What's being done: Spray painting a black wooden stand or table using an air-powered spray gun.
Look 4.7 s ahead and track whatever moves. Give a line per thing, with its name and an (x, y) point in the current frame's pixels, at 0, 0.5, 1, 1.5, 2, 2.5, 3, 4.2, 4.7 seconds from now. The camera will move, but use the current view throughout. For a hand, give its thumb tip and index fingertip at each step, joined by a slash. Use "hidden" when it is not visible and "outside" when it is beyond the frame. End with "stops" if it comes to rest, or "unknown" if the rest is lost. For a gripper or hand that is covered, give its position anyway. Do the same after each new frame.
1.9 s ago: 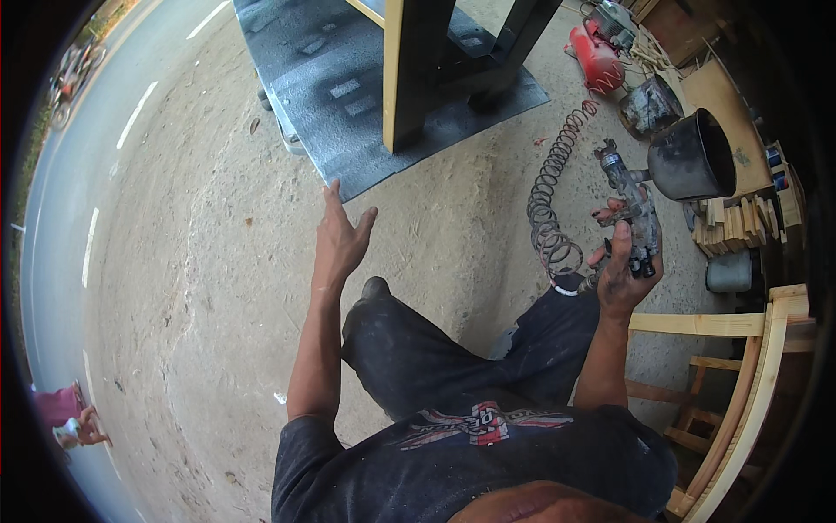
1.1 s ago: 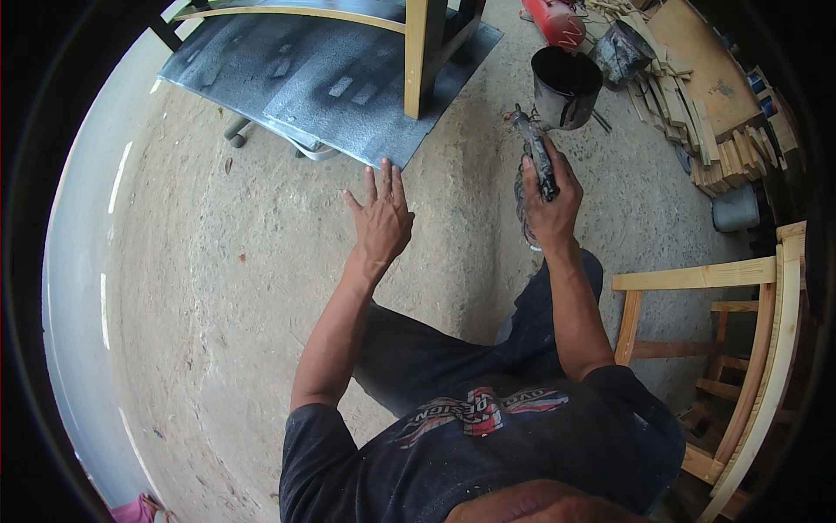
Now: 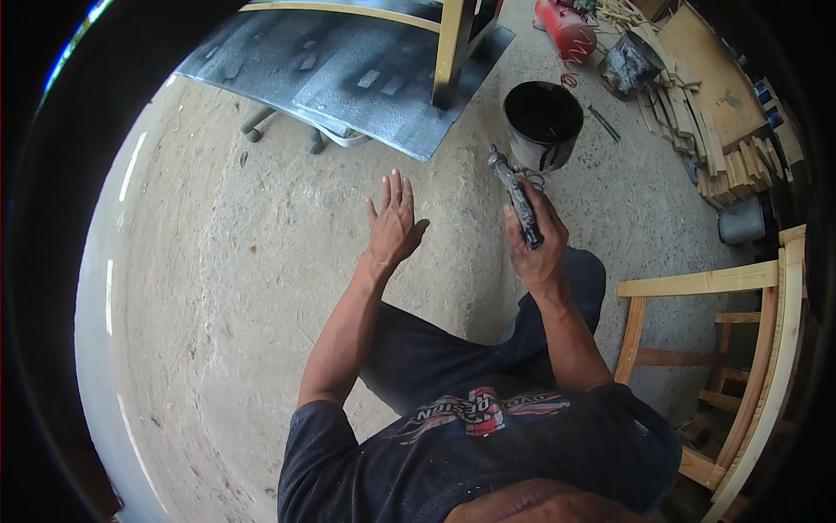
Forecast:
air spray gun with paint cup: (515, 191) (577, 149) (601, 125) (516, 199) (505, 219) (551, 185) (709, 145) hidden hidden
long plywood sheet: hidden (109, 79) (109, 79) (109, 79) (109, 79) (109, 79) (109, 79) outside outside
coiled red air hose: (564, 81) (552, 156) (555, 142) (552, 115) (549, 99) (557, 112) (638, 60) hidden hidden
left hand: (424, 225)/(403, 179) (425, 233)/(406, 195) (423, 236)/(405, 200) (422, 241)/(407, 219) (422, 239)/(405, 230) (436, 244)/(420, 229) outside/(534, 7) (171, 0)/(195, 17) outside/(209, 10)
right hand: (509, 209)/(519, 176) (564, 183)/(593, 142) (581, 163)/(611, 121) (513, 220)/(527, 180) (500, 234)/(509, 198) (547, 203)/(561, 172) (710, 166)/(714, 142) unknown

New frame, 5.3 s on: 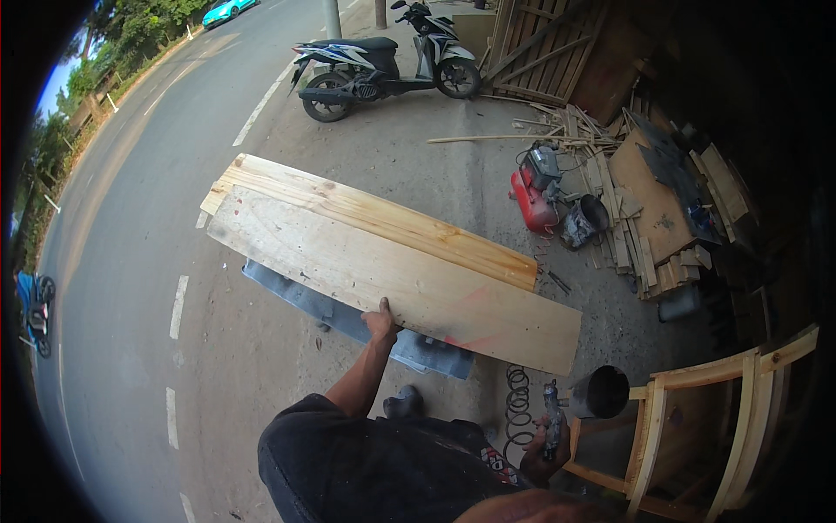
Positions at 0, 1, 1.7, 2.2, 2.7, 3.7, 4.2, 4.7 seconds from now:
air spray gun with paint cup: (554, 411) (553, 402) (541, 347) (531, 275) (510, 250) (482, 242) (475, 256) (468, 248)
long plywood sheet: (385, 277) (382, 231) (359, 222) (375, 203) (385, 248) stops
wooden table with black legs: (385, 220) (359, 194) (335, 194) (358, 248) stops
paint-stained swivel platform: (346, 318) (390, 288) (383, 277) (377, 269) stops
coiled red air hose: (517, 399) (517, 328) (495, 289) (529, 230) (518, 247) (502, 272) stops
left hand: (386, 296)/(367, 314) (375, 247)/(380, 251) (352, 241)/(358, 245) (355, 237)/(359, 242) (384, 262)/(383, 264) (415, 366)/(408, 355) stops
right hand: (541, 432)/(555, 415) (541, 420)/(560, 403) (533, 365)/(550, 347) (534, 288)/(539, 270) (507, 258)/(514, 246) (479, 245)/(486, 236) (473, 259)/(478, 251) (466, 252)/(471, 242)

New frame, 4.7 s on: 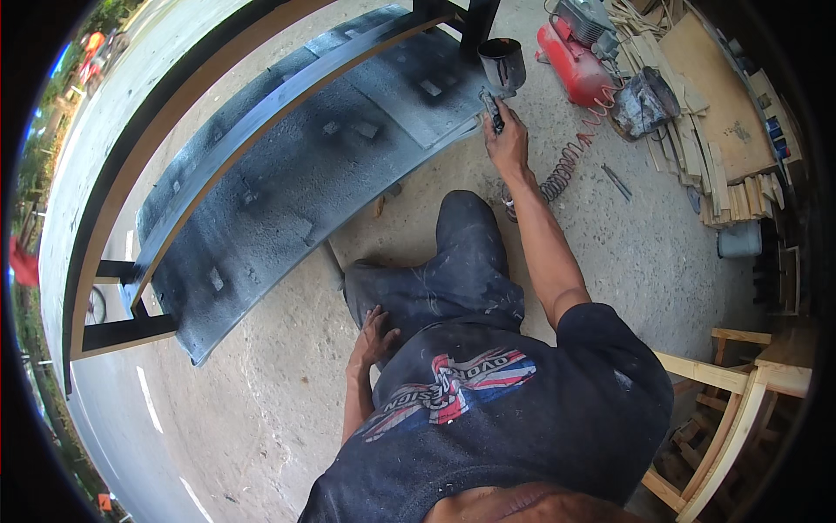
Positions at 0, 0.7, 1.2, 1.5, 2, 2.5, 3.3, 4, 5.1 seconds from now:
air spray gun with paint cup: (491, 107) (498, 75) (503, 92) (522, 75) (524, 78) (481, 74) (469, 55) (465, 85) (476, 108)
right hand: (487, 114)/(496, 96) (493, 81)/(504, 62) (496, 98)/(507, 79) (515, 83)/(529, 63) (518, 88)/(532, 68) (477, 81)/(488, 62) (463, 62)/(472, 44) (459, 88)/(469, 70) (468, 115)/(477, 92)

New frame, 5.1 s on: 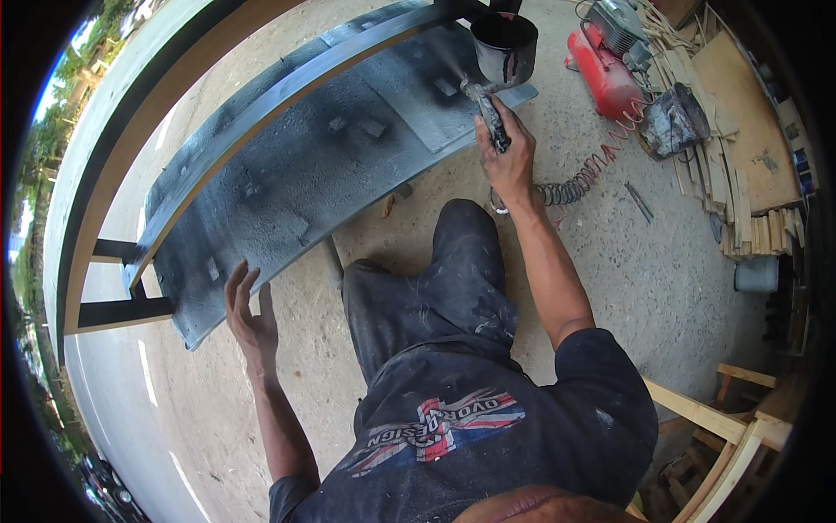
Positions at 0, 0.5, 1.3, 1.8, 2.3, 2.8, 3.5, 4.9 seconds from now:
air spray gun with paint cup: (489, 112) (394, 173) (294, 206) (439, 112) (534, 59) (471, 61) (206, 264) (158, 338)
coiled red air hose: (572, 190) (526, 216) (462, 253) (539, 187) (540, 190) (509, 197) (350, 351) (261, 414)
left hand: (265, 286)/(258, 270) (317, 330)/(309, 318) (325, 341)/(317, 332) (336, 332)/(330, 323) (338, 330)/(332, 323) (338, 331)/(332, 323) (353, 397)/(334, 398) (377, 386)/(347, 389)
right hand: (479, 119)/(491, 95) (392, 185)/(389, 150) (295, 221)/(284, 185) (434, 127)/(441, 97) (527, 68)/(537, 48) (463, 72)/(472, 46) (207, 279)/(195, 246) (165, 347)/(147, 329)

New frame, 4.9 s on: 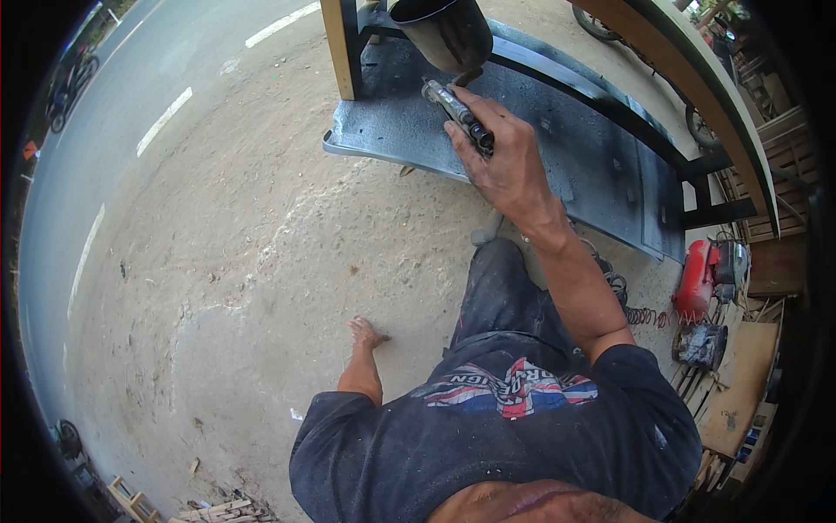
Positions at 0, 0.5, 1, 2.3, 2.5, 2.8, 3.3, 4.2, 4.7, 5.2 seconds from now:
air spray gun with paint cup: (457, 112) (442, 116) (544, 156) (690, 299) (674, 306) (641, 286) (526, 131) (450, 163) (430, 158) (474, 111)
coiled red air hose: (634, 315) (618, 309) (627, 303) (697, 332) (686, 336) (668, 345) (664, 345) (626, 306) (625, 308) (644, 324)
left hand: (393, 338)/(356, 317) (392, 338)/(357, 314) (387, 340)/(355, 316) (436, 272)/(424, 264) (470, 275)/(462, 267) (498, 294)/(480, 268) (475, 292)/(450, 265) stops
right hand: (450, 128)/(456, 90) (436, 128)/(443, 100) (533, 166)/(545, 138) (680, 300)/(696, 297) (665, 308)/(684, 305) (634, 298)/(646, 277) (513, 149)/(525, 101) (444, 176)/(448, 145) (425, 168)/(426, 140) (466, 137)/(477, 89)

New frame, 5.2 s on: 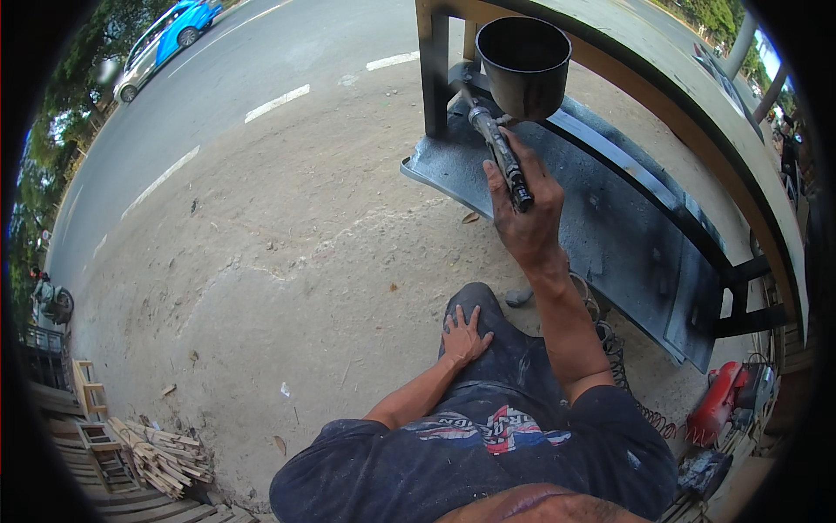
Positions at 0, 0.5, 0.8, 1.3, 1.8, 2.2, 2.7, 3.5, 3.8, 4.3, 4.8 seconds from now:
air spray gun with paint cup: (498, 146) (518, 106) (508, 126) (531, 213) (617, 295) (589, 255) (536, 85) (532, 52) (525, 73) (530, 62) (545, 68)
long plywood sheet: (692, 81) (692, 81) (692, 81) (692, 81) (692, 81) (739, 128) (664, 21) (668, 7) (669, 9) (669, 6) (673, 14)
coiled red air hose: (619, 373) (623, 371) (619, 356) (615, 370) (637, 407) (641, 400) (635, 351) hidden hidden hidden hidden
right hand: (489, 165)/(503, 131) (502, 123)/(527, 84) (499, 145)/(516, 108) (529, 229)/(541, 202) (604, 302)/(619, 282) (583, 265)/(592, 245) (518, 158)/(528, 143) (521, 161)/(526, 144) (522, 175)/(527, 156) (516, 172)/(520, 152) (510, 177)/(514, 155)

